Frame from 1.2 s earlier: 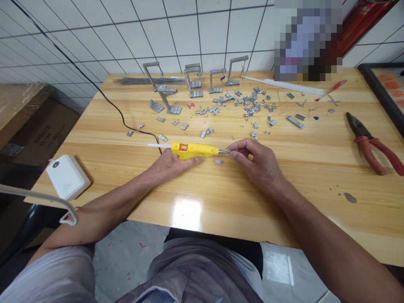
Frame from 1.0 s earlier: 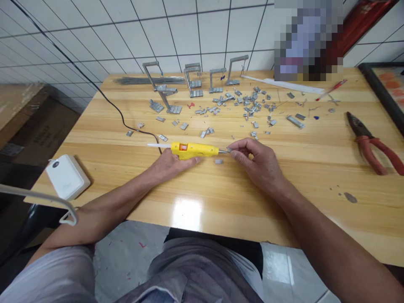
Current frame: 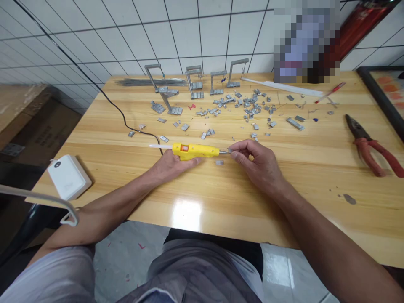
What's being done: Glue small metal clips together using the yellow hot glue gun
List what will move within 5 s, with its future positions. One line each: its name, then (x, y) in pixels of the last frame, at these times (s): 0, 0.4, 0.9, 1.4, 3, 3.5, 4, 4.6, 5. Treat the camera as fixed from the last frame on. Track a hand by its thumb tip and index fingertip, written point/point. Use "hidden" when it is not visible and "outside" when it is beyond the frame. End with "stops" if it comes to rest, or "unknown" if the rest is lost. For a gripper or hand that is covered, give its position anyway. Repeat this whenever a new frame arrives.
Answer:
yellow hot glue gun: (194, 151) (193, 151) (194, 151) (194, 151) (126, 110) (121, 115) stops
small metal clip: (229, 151) (229, 151) (229, 151) (230, 152) (232, 151) (230, 161) (227, 164) stops
left hand: (202, 160)/(201, 154) (202, 160)/(200, 155) (202, 160)/(201, 154) (202, 160)/(202, 154) (126, 117)/(123, 113) (201, 151)/(201, 147) (218, 164)/(219, 162) stops
right hand: (232, 152)/(230, 151) (232, 152)/(230, 151) (232, 152)/(230, 151) (232, 152)/(229, 151) (231, 153)/(232, 152) (232, 161)/(232, 162) (230, 163)/(228, 163) stops

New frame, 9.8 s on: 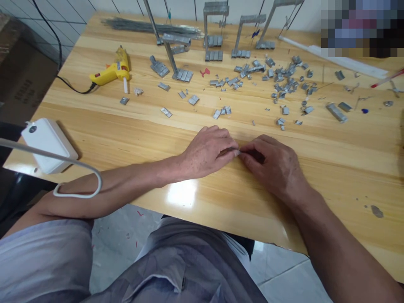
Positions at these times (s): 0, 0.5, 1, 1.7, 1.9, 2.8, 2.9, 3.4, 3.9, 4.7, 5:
right hand: (245, 153)/(240, 154) (246, 153)/(240, 153) (245, 152)/(241, 153) (245, 152)/(241, 152) (243, 152)/(241, 152) (261, 139)/(258, 145) (272, 132)/(267, 139) (264, 150)/(260, 148) (265, 147)/(261, 152) (265, 150)/(261, 157) (262, 150)/(261, 158)

